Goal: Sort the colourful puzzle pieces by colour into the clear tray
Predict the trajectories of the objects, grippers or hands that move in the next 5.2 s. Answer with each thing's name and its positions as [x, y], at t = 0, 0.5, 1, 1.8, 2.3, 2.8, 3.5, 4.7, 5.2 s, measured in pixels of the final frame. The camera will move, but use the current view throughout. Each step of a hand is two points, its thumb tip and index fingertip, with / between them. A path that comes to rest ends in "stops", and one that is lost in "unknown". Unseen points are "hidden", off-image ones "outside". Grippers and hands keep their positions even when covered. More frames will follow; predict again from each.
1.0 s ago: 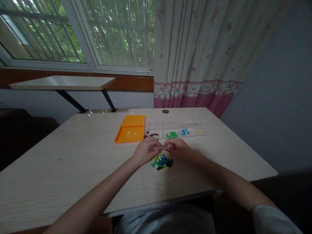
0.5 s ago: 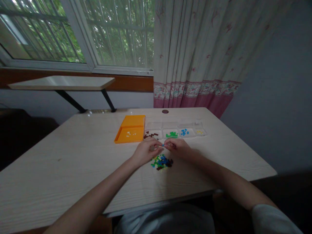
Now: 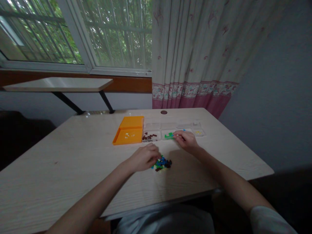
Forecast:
small blue puzzle piece: [174, 135] [174, 135] [184, 131] hidden hidden hidden hidden hidden hidden
small blue puzzle piece: hidden hidden [161, 153] [161, 147] [161, 147] [171, 135] [173, 135] hidden hidden
left hand: [156, 159]/[161, 160] [160, 153]/[161, 155] [160, 154]/[160, 154] [162, 147]/[159, 149] [161, 146]/[156, 143] [161, 152]/[163, 151] [155, 150]/[157, 151] [157, 149]/[159, 149] [159, 148]/[159, 148]
right hand: [174, 137]/[173, 136] [175, 136]/[174, 135] [185, 130]/[185, 130] [163, 148]/[162, 146] [163, 149]/[161, 146] [172, 137]/[170, 135] [174, 136]/[173, 134] [169, 143]/[168, 140] [162, 149]/[162, 147]

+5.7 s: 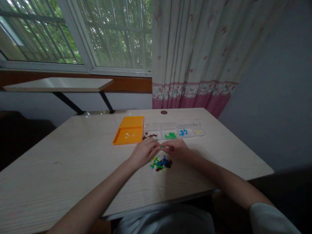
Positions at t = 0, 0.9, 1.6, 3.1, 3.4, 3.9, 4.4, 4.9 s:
small green puzzle piece: [161, 147] [173, 134] [173, 132] hidden hidden hidden hidden hidden
small green puzzle piece: hidden hidden hidden [165, 141] [170, 136] [172, 136] [171, 132] hidden
left hand: [159, 148]/[159, 148] [158, 152]/[157, 154] [156, 152]/[157, 154] [159, 151]/[162, 151] [157, 155]/[165, 157] [155, 151]/[158, 152] [155, 151]/[156, 151] [157, 146]/[158, 148]
right hand: [163, 149]/[162, 147] [174, 135]/[173, 133] [174, 133]/[174, 131] [167, 143]/[166, 142] [172, 137]/[171, 136] [173, 137]/[172, 136] [173, 133]/[171, 132] [165, 144]/[165, 143]

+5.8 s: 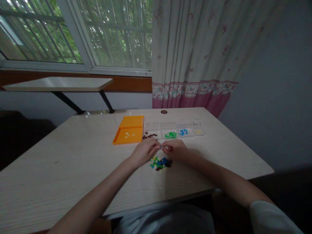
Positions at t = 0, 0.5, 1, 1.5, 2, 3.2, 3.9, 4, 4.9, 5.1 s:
small blue puzzle piece: [161, 146] [175, 134] [174, 134] [185, 129] hidden hidden hidden hidden hidden hidden
small yellow puzzle piece: hidden hidden hidden hidden hidden [161, 149] [168, 140] [171, 138] stops
left hand: [159, 147]/[159, 148] [154, 152]/[154, 155] [155, 154]/[155, 155] [154, 154]/[155, 156] [152, 152]/[152, 154] [159, 150]/[158, 150] [152, 156]/[153, 157] [150, 157]/[153, 158] [152, 158]/[154, 161] [152, 157]/[155, 160]
right hand: [163, 148]/[163, 148] [176, 134]/[175, 133] [175, 135]/[173, 134] [186, 129]/[186, 129] [189, 129]/[189, 130] [163, 151]/[161, 150] [170, 141]/[168, 141] [172, 139]/[170, 139] stops

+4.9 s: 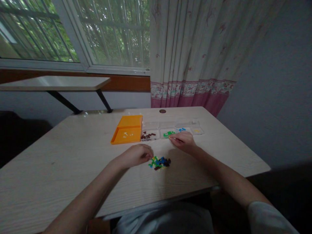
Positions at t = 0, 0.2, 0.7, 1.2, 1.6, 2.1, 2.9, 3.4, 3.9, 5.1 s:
small yellow puzzle piece: [169, 137] [169, 137] [197, 129] hidden hidden hidden hidden hidden hidden hidden
small white puzzle piece: hidden hidden hidden hidden hidden [157, 151] [152, 137] [152, 138] [127, 135] hidden
left hand: [150, 157]/[152, 160] [150, 157]/[153, 159] [149, 155]/[152, 158] [148, 157]/[152, 159] [148, 159]/[150, 161] [154, 153]/[155, 154] [152, 140]/[151, 140] [150, 138]/[149, 138] [128, 137]/[125, 137] [155, 149]/[156, 149]
right hand: [171, 138]/[169, 139] [172, 138]/[170, 138] [200, 129]/[199, 129] [192, 129]/[190, 130] [174, 140]/[172, 140] [165, 150]/[163, 150] [161, 156]/[156, 157] [162, 154]/[159, 155] [162, 154]/[160, 154] [160, 150]/[160, 149]

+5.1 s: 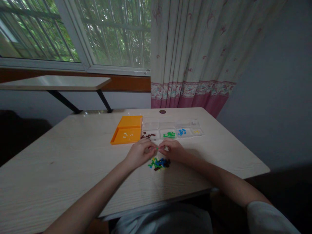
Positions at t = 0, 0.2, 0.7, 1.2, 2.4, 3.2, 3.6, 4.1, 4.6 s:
small green puzzle piece: [158, 148] [158, 148] [168, 135] [171, 132] hidden hidden hidden hidden hidden
small green puzzle piece: hidden hidden hidden hidden hidden [159, 148] [158, 149] [161, 145] [169, 138]
left hand: [155, 149]/[156, 150] [155, 150]/[156, 150] [149, 156]/[150, 158] [149, 156]/[152, 159] [148, 155]/[150, 157] [157, 149]/[157, 150] [156, 150]/[156, 150] [153, 152]/[154, 153] [152, 157]/[154, 160]
right hand: [160, 150]/[160, 149] [160, 150]/[159, 149] [170, 136]/[168, 136] [173, 133]/[171, 132] [166, 144]/[164, 145] [159, 150]/[160, 149] [160, 151]/[159, 151] [163, 147]/[162, 147] [171, 139]/[169, 139]

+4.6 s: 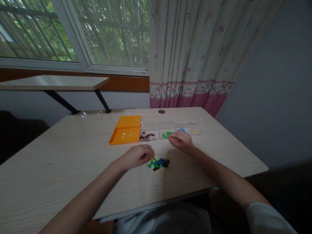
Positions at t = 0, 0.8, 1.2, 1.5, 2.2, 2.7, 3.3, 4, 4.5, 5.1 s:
small white puzzle piece: hidden hidden hidden hidden hidden [157, 145] [158, 146] [152, 139] [152, 138] [124, 135]
left hand: [151, 157]/[153, 159] [156, 156]/[159, 158] [155, 158]/[158, 159] [155, 157]/[157, 159] [154, 157]/[156, 159] [158, 146]/[157, 147] [158, 148]/[158, 148] [152, 143]/[152, 142] [151, 143]/[151, 141] [123, 136]/[121, 136]
right hand: [170, 138]/[168, 138] [170, 138]/[169, 138] [171, 137]/[170, 136] [173, 133]/[171, 132] [166, 141]/[164, 141] [159, 148]/[159, 147] [160, 148]/[159, 147] [161, 154]/[157, 156] [164, 155]/[158, 157] [162, 155]/[161, 152]

